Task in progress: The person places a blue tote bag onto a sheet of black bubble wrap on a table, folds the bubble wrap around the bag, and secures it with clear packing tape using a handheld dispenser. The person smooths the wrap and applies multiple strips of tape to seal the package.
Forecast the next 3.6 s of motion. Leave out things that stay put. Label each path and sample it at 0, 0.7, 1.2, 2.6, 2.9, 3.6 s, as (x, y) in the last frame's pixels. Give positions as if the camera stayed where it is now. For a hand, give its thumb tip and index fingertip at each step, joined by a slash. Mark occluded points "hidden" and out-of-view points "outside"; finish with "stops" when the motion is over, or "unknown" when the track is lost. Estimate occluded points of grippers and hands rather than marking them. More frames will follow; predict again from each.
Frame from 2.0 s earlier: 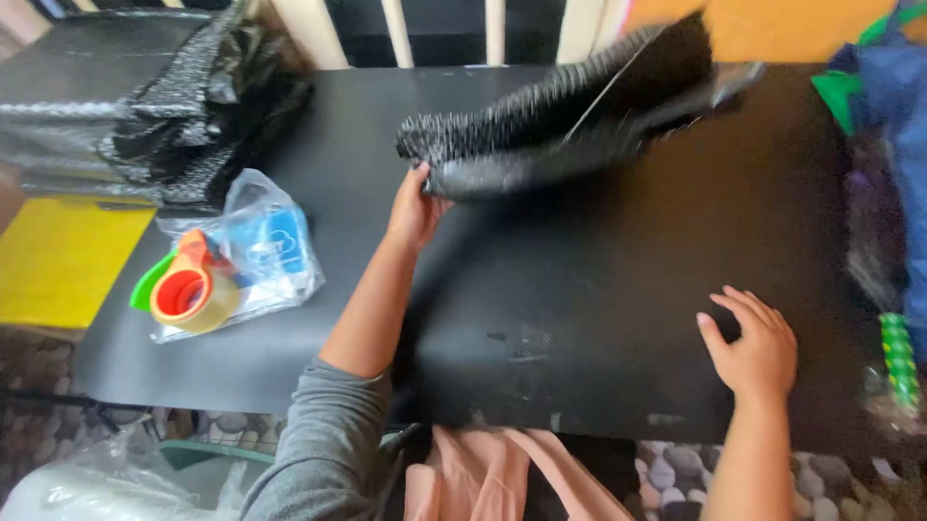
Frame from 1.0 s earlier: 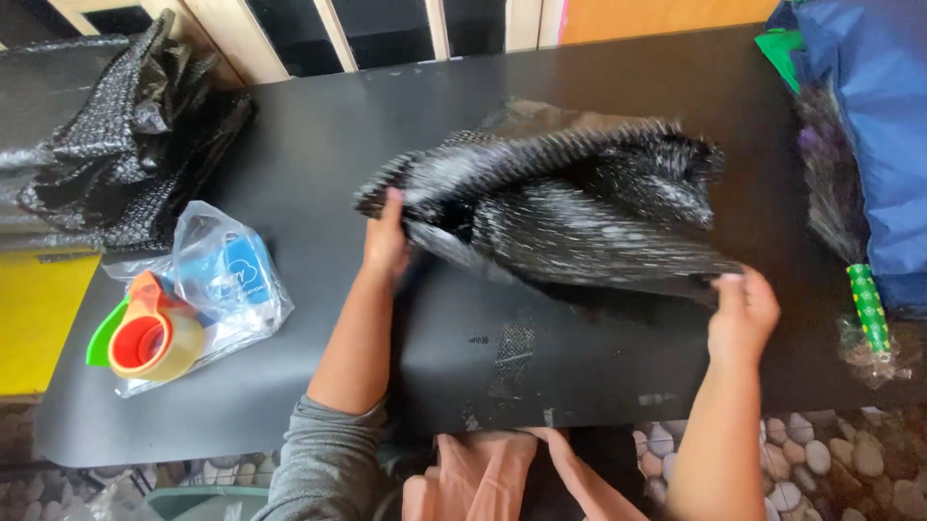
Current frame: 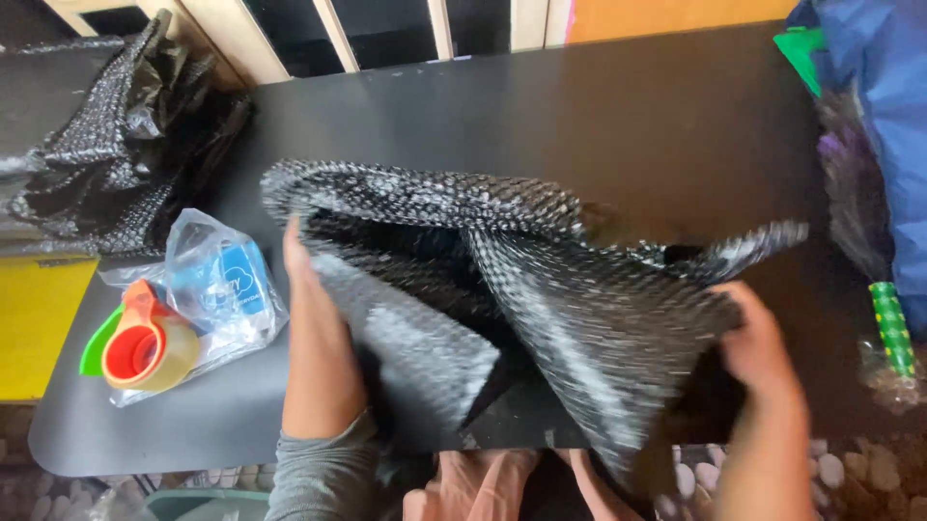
black bubble wrap sheet: (514, 282) (442, 223) (435, 223) (389, 207) (404, 225) (423, 249)
left hand: (302, 210)/(324, 203) (226, 183)/(213, 173) (87, 132)/(5, 84) outside (265, 316)/(242, 259) (94, 375)/(112, 337)
right hand: (716, 327)/(704, 299) (633, 279)/(627, 217) unknown

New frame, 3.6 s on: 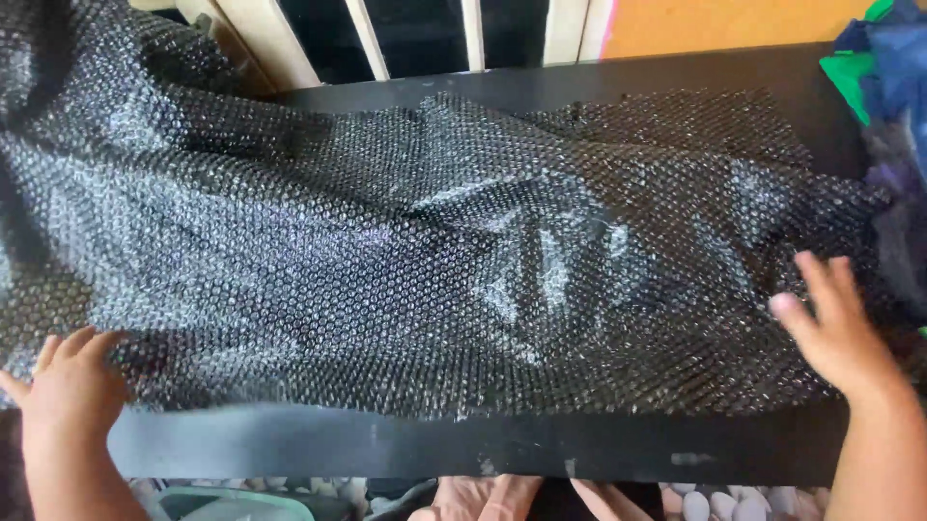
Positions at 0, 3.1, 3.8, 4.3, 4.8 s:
black bubble wrap sheet: (442, 260) (235, 248) (492, 415) (532, 408) (577, 401)
blue tote bag: hidden (637, 175) (409, 249) (567, 220) (716, 213)
left hand: (110, 367)/(131, 330) (351, 295)/(340, 256) (224, 318)/(189, 291) (388, 296)/(362, 265) (529, 279)/(465, 223)

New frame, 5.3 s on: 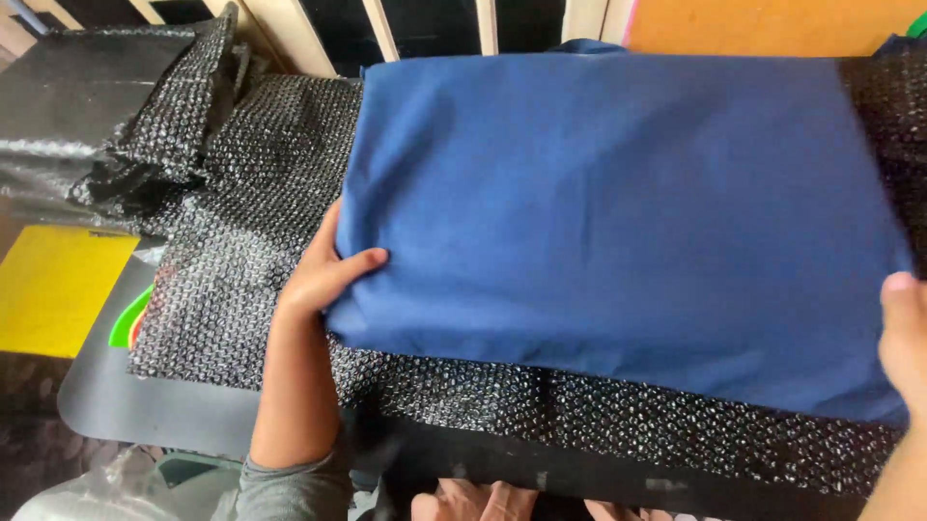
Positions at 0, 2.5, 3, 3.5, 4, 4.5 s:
black bubble wrap sheet: (579, 412) (498, 392) (463, 399) (568, 406) (497, 373) (477, 363)
left hand: (382, 253)/(355, 193) (185, 277)/(127, 273) (152, 242)/(164, 222) (498, 327)/(513, 279) (450, 352)/(459, 331) (373, 320)/(348, 262)
right hand: (901, 276)/(888, 317) (717, 313)/(762, 277) (591, 321)/(611, 280) (587, 320)/(614, 272) (491, 302)/(502, 286) (495, 365)/(506, 314)

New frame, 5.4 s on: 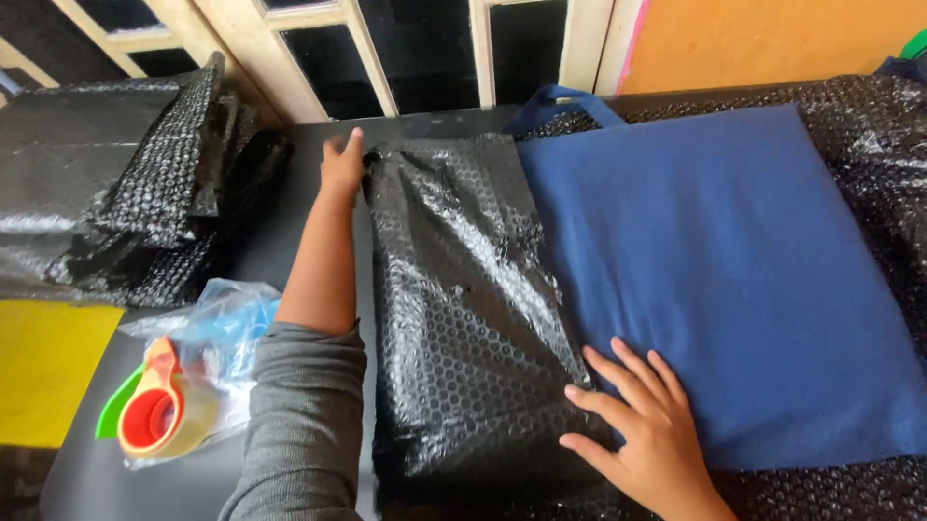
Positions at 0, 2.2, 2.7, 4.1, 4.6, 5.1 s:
black bubble wrap sheet: (478, 333) (842, 415) (858, 443) (540, 367) (535, 366) (530, 359)
left hand: (358, 131)/(341, 139) (383, 388)/(374, 323) (386, 400)/(397, 331) (402, 386)/(392, 366) (384, 368)/(378, 325) (353, 365)/(388, 329)

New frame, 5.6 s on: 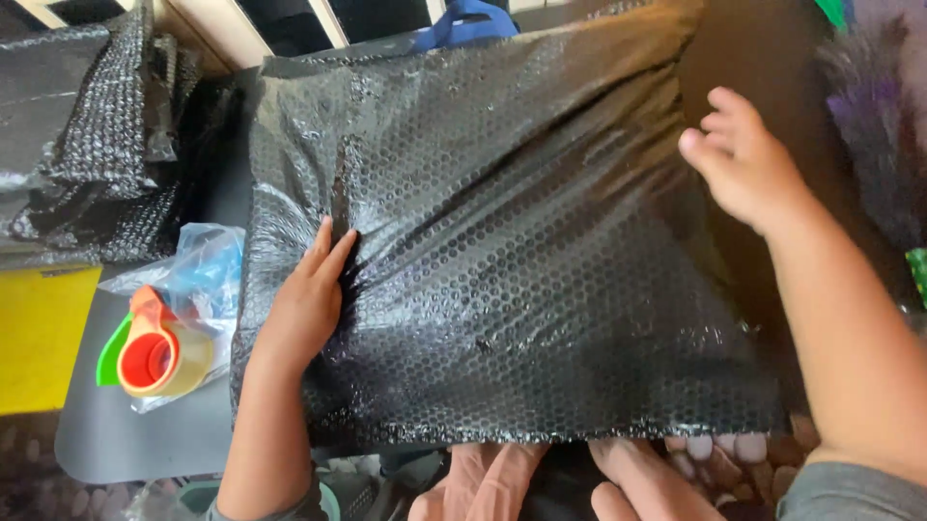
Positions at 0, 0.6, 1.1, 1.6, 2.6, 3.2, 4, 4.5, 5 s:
black bubble wrap sheet: (500, 239) (494, 232) (472, 218) (490, 214) (568, 182) (571, 194) (561, 182) (566, 188) (568, 195)
left hand: (328, 284)/(352, 233) (335, 292)/(356, 241) (330, 276)/(339, 231) (328, 279)/(303, 237) (438, 268)/(429, 230) (448, 292)/(454, 236) (454, 313)/(449, 256) (476, 273)/(486, 250) (430, 258)/(436, 210)
right hand: (687, 140)/(714, 98) outside (594, 15)/outside (760, 240)/(774, 195) (587, 263)/(582, 197) (500, 305)/(481, 265) (470, 295)/(462, 271) (452, 276)/(444, 260) (438, 314)/(439, 265)

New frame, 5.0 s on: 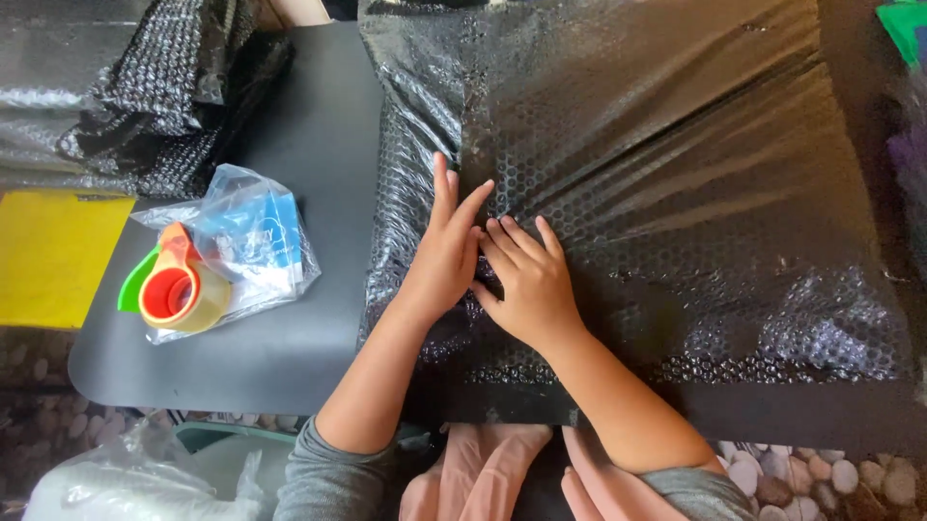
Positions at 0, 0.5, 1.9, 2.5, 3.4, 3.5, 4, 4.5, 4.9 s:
black bubble wrap sheet: (623, 181) (607, 169) (572, 145) (580, 144) (598, 182) stops
orange tape dispenser with clear tape: (177, 285) (177, 285) (177, 285) (177, 285) (144, 305) (168, 328) (524, 333) (529, 352) (531, 362)
left hand: (471, 226)/(486, 178) (503, 271)/(490, 211) (475, 220)/(455, 156) (370, 186)/(337, 150) (154, 334)/(122, 322) (169, 364)/(122, 303) (501, 378)/(496, 309) (521, 398)/(502, 314) (527, 427)/(504, 319)
right hand: (468, 284)/(478, 235) (528, 288)/(541, 275) (517, 272)/(504, 235) (515, 273)/(504, 235) (505, 270)/(491, 253) (507, 273)/(494, 253) (578, 338)/(535, 303) (579, 377)/(544, 297) (553, 359)/(574, 308)

